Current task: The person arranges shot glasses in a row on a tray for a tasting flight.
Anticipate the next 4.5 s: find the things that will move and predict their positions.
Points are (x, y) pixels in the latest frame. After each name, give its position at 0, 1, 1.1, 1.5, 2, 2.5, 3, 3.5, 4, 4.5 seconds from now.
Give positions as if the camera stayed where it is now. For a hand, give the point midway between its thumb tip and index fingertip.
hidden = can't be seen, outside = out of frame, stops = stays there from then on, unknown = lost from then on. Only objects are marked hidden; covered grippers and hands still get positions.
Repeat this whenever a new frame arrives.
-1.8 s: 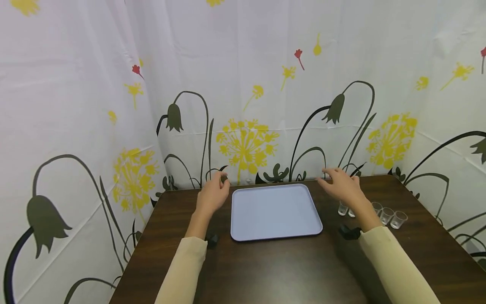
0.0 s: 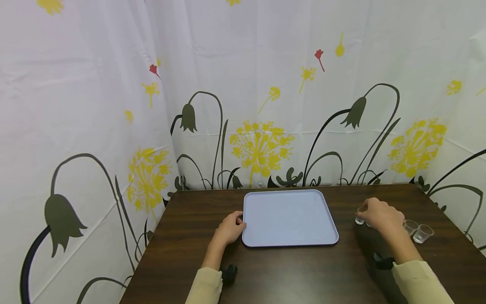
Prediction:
clear shot glass: (361, 216) (353, 207) (352, 206) (339, 204) (323, 202) (300, 204) (282, 205) (272, 209) (264, 210) (263, 210)
right hand: (349, 211) (339, 206) (338, 205) (325, 203) (308, 197) (286, 200) (268, 202) (259, 207) (252, 207) (251, 208)

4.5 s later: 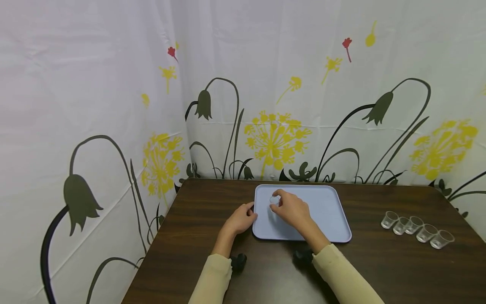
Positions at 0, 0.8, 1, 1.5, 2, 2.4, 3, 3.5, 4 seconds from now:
right hand: (262, 201) (282, 201) (291, 202) (313, 203) (339, 200) (363, 201) (378, 212) (377, 213) (373, 212)

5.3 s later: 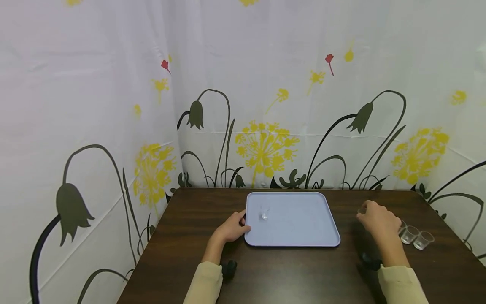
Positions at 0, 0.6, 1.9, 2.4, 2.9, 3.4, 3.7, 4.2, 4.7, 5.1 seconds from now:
clear shot glass: (362, 211) (350, 207) (309, 206) (297, 207) (287, 209) (282, 209) (280, 209) (277, 210) stops
right hand: (349, 211) (338, 205) (297, 202) (286, 204) (277, 205) (271, 206) (269, 206) (267, 207) stops

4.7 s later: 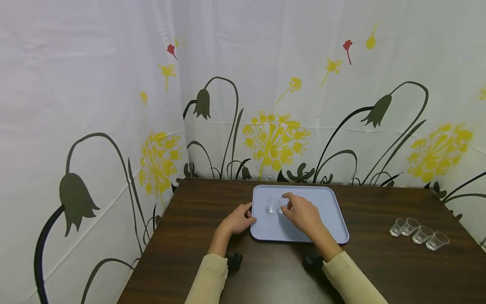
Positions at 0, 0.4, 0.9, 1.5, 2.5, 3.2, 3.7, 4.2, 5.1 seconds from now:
clear shot glass: (397, 227) (397, 227) (397, 227) (397, 227) (397, 227) (397, 227) (398, 227) (396, 226) (382, 218)
right hand: (272, 202) (271, 202) (276, 203) (302, 206) (379, 211) (385, 219) (386, 221) (383, 221) (368, 215)

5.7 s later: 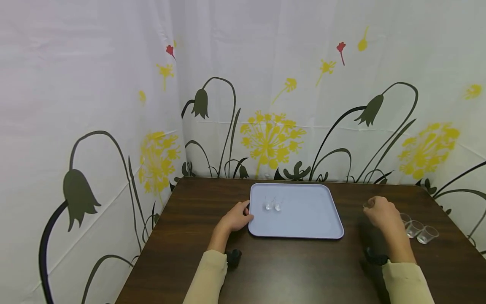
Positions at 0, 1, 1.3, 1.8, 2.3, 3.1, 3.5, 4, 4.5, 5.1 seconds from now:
clear shot glass: (368, 208) (343, 196) (329, 193) (309, 198) (298, 201) (290, 204) stops
right hand: (356, 206) (328, 192) (315, 190) (295, 193) (285, 198) (279, 199) (279, 199) (278, 199) (279, 197) (288, 197)

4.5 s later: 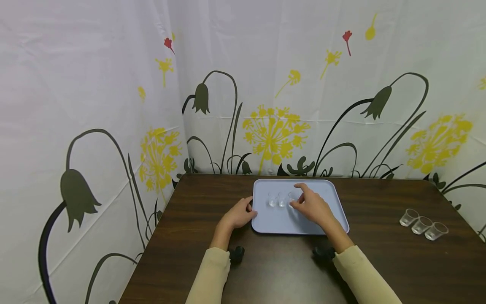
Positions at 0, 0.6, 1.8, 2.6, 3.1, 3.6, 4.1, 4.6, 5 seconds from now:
right hand: (283, 194) (292, 194) (330, 193) (365, 197) (386, 206) (393, 209) (393, 214) (395, 217) (397, 216)

